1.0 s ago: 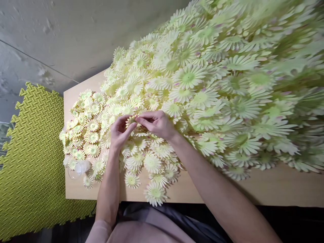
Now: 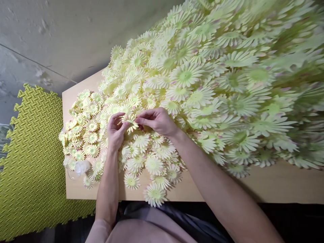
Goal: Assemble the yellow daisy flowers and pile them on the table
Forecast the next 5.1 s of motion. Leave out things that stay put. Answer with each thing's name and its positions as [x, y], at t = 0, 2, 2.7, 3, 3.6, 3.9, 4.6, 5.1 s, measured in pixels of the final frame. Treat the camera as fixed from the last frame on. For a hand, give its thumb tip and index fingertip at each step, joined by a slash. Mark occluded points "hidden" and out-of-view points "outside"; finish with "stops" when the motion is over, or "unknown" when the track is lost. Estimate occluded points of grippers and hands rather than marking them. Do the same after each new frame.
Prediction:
stack of yellow daisy petal layers: [131, 122] [127, 123] [117, 117] [117, 118] [116, 117] [119, 118] [132, 122] [134, 125]
handful of yellow daisies: [158, 177] [158, 177] [158, 188] [169, 149] [193, 19] hidden hidden hidden
left hand: [129, 122]/[123, 116] [119, 118]/[118, 124] [111, 117]/[112, 120] [111, 117]/[112, 121] [110, 118]/[111, 121] [114, 118]/[113, 121] [130, 125]/[127, 121] [132, 126]/[128, 121]
right hand: [135, 123]/[136, 122] [135, 121]/[135, 122] [144, 206]/[128, 162] [154, 154]/[146, 137] [159, 47]/[174, 17] [163, 48]/outside [137, 125]/[134, 127] [137, 132]/[136, 128]

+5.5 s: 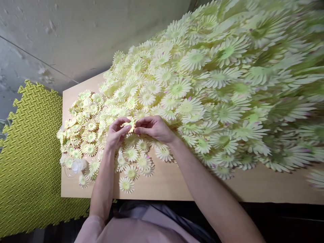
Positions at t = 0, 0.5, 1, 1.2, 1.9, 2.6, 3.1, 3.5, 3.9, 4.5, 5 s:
stack of yellow daisy petal layers: [133, 126] [130, 127] [131, 131] [133, 126] [132, 124] [123, 119] [132, 121] [133, 119] [132, 119] [131, 119] [133, 121]
yellow daisy petal layer: hidden hidden hidden hidden hidden [143, 111] [148, 98] stops
left hand: [131, 127]/[128, 123] [129, 127]/[125, 120] [130, 133]/[126, 130] [133, 129]/[128, 123] [128, 122]/[126, 127] [115, 118]/[115, 124] [128, 122]/[126, 127] [131, 123]/[129, 129] [131, 124]/[129, 129] stops
right hand: [135, 134]/[135, 128] [136, 130]/[136, 130] [135, 130]/[136, 129] [138, 126]/[139, 127] [137, 123]/[139, 124] [151, 110]/[154, 111] [134, 132]/[134, 126] [134, 129]/[135, 126] [135, 127]/[134, 126] [136, 125]/[135, 123] [137, 125]/[138, 126]

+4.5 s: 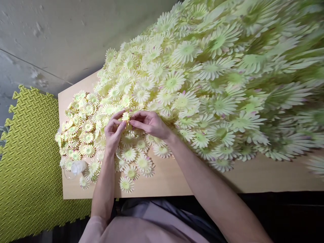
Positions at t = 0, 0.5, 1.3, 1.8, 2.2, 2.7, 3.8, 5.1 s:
stack of yellow daisy petal layers: [126, 118] [128, 120] [120, 121] [127, 121] [127, 121] [127, 121] [114, 118] [129, 119]
left hand: [125, 124]/[124, 128] [127, 124]/[125, 126] [116, 121]/[116, 126] [122, 123]/[123, 129] [122, 123]/[123, 129] [122, 124]/[123, 130] [107, 119]/[110, 123] [124, 124]/[125, 129]
right hand: [130, 124]/[130, 122] [131, 123]/[133, 124] [136, 117]/[136, 122] [130, 125]/[131, 123] [131, 125]/[131, 124] [131, 126]/[131, 124] [144, 108]/[146, 109] [130, 132]/[132, 125]

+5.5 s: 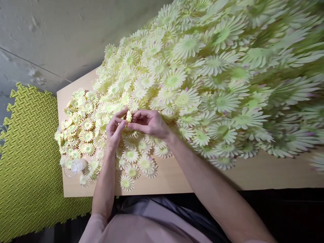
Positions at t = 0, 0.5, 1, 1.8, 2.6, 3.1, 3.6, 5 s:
stack of yellow daisy petal layers: [129, 117] [128, 117] [128, 117] [122, 115] [126, 116] [127, 116] [127, 117] [114, 116]
left hand: [125, 122]/[125, 126] [124, 121]/[125, 124] [126, 122]/[126, 124] [119, 120]/[118, 121] [122, 121]/[122, 126] [125, 122]/[123, 127] [125, 123]/[123, 128] [109, 116]/[111, 118]
right hand: [129, 129]/[133, 124] [130, 127]/[132, 124] [130, 124]/[133, 125] [133, 120]/[134, 121] [128, 129]/[133, 124] [128, 129]/[129, 122] [129, 130]/[130, 122] [148, 102]/[148, 111]

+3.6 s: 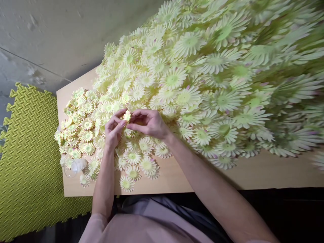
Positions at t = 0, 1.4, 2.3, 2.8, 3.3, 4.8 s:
stack of yellow daisy petal layers: [127, 116] [114, 116] [125, 118] stops
left hand: [125, 122]/[123, 128] [109, 115]/[111, 118] [123, 121]/[124, 122] stops
right hand: [129, 129]/[130, 122] [148, 101]/[149, 110] [130, 124]/[130, 119] [131, 125]/[129, 120] [131, 122]/[131, 121] [131, 123]/[132, 120]

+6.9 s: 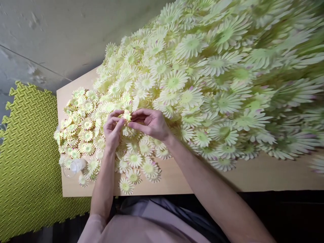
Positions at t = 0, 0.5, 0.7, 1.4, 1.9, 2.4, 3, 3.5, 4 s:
stack of yellow daisy petal layers: [127, 116] [127, 115] [127, 116] [117, 115] [114, 117] [116, 114] [127, 117] stops
left hand: [124, 120]/[125, 124] [123, 120]/[124, 121] [122, 120]/[123, 121] [109, 115]/[109, 118] [106, 116]/[108, 119] [109, 116]/[111, 117] [122, 120]/[123, 124] [123, 120]/[124, 124] [123, 120]/[124, 121]
right hand: [130, 129]/[131, 120] [129, 125]/[132, 122] [130, 124]/[131, 122] [138, 112]/[138, 117] [136, 117]/[150, 120] [143, 107]/[149, 105] [128, 129]/[132, 123] [128, 128]/[132, 123] [131, 123]/[131, 123]

